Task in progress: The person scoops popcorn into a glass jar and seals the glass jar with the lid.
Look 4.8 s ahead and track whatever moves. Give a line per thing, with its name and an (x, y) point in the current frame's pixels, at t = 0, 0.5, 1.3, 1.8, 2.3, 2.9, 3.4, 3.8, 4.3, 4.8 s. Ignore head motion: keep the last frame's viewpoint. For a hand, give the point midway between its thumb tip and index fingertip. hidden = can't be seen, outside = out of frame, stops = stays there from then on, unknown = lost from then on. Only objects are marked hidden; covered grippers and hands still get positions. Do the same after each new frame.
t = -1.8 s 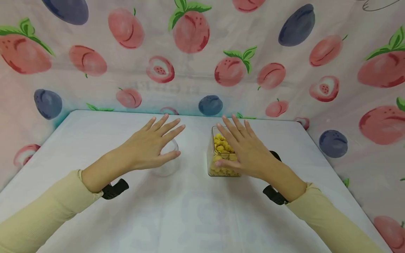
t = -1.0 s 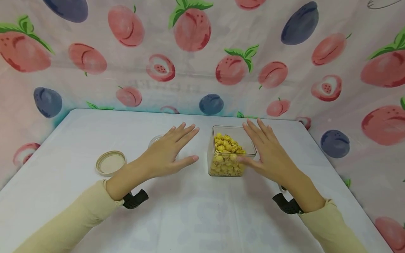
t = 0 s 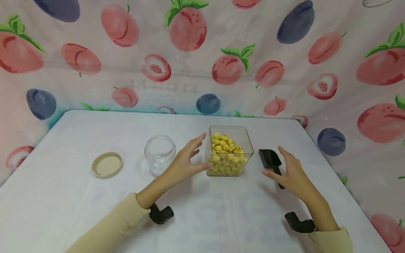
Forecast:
black plastic scoop: (272, 163) (272, 163) (273, 162) (273, 162) (275, 158) (282, 142) (280, 131) (274, 126) (259, 130) (250, 136)
right hand: (272, 158) (281, 172) (282, 185) (284, 184) (290, 175) (305, 148) (308, 130) (306, 120) (285, 118) (269, 121)

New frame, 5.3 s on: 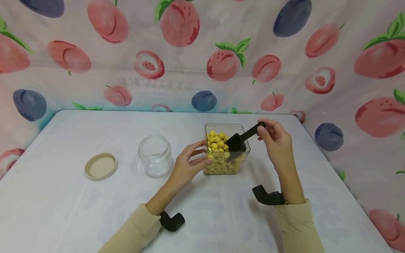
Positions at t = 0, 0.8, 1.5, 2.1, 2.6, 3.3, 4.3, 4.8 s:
black plastic scoop: (240, 139) (241, 142) (241, 143) (237, 143) (242, 141) (236, 143) (235, 140) (232, 141)
right hand: (259, 124) (264, 132) (263, 138) (258, 137) (264, 136) (258, 138) (257, 135) (253, 136)

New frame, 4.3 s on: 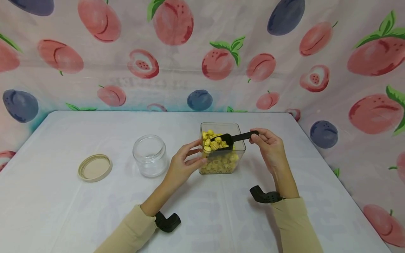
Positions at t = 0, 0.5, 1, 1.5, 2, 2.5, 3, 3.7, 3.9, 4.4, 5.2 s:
black plastic scoop: (230, 139) (227, 140) (230, 138) (233, 140) (231, 139) (237, 138) (232, 140) (231, 140) (233, 138) (238, 133) (238, 127)
scoopful of yellow popcorn: (216, 143) (215, 144) (216, 142) (218, 143) (217, 142) (221, 140) (217, 143) (217, 142) (218, 140) (223, 133) (222, 127)
right hand: (252, 133) (248, 135) (252, 134) (255, 136) (253, 136) (258, 136) (253, 138) (254, 137) (255, 136) (262, 133) (264, 128)

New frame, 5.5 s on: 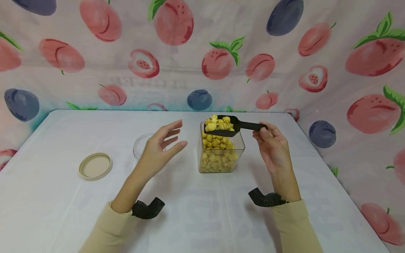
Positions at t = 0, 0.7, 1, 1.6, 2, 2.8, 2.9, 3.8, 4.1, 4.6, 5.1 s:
black plastic scoop: (235, 124) (225, 121) (216, 118) (194, 116) (187, 116) (177, 126) (177, 127) (174, 134) (173, 135) (176, 131) (183, 126)
scoopful of yellow popcorn: (219, 124) (209, 121) (200, 118) (179, 116) (172, 117) (163, 128) (162, 129) (154, 142) (153, 165) stops
left hand: (185, 132) (150, 130) (144, 136) (143, 148) stops
right hand: (262, 126) (253, 122) (244, 119) (223, 115) (217, 114) (204, 121) (204, 122) (199, 126) (198, 126) (202, 122) (214, 118)

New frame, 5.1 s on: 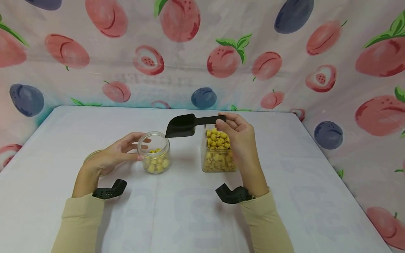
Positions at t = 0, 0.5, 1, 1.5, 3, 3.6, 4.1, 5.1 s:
black plastic scoop: (188, 124) (204, 120) (217, 118) (230, 117) (247, 124) (243, 127) (239, 131) (236, 132)
left hand: (148, 147) (148, 147) (148, 145) (155, 135) (208, 146) stops
right hand: (219, 117) (236, 115) (251, 114) (264, 113) (275, 110) (259, 112) (255, 114) (258, 119)

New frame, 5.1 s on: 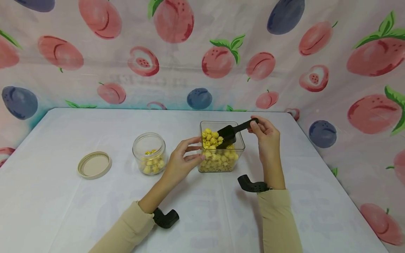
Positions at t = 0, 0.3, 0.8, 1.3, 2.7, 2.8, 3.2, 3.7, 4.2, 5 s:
black plastic scoop: (231, 132) (229, 132) (228, 134) (227, 134) (224, 136) (224, 135) (224, 135) (219, 137) (223, 132) (222, 131)
right hand: (252, 119) (250, 119) (247, 124) (245, 123) (242, 125) (242, 125) (242, 124) (235, 126) (243, 124) (242, 124)

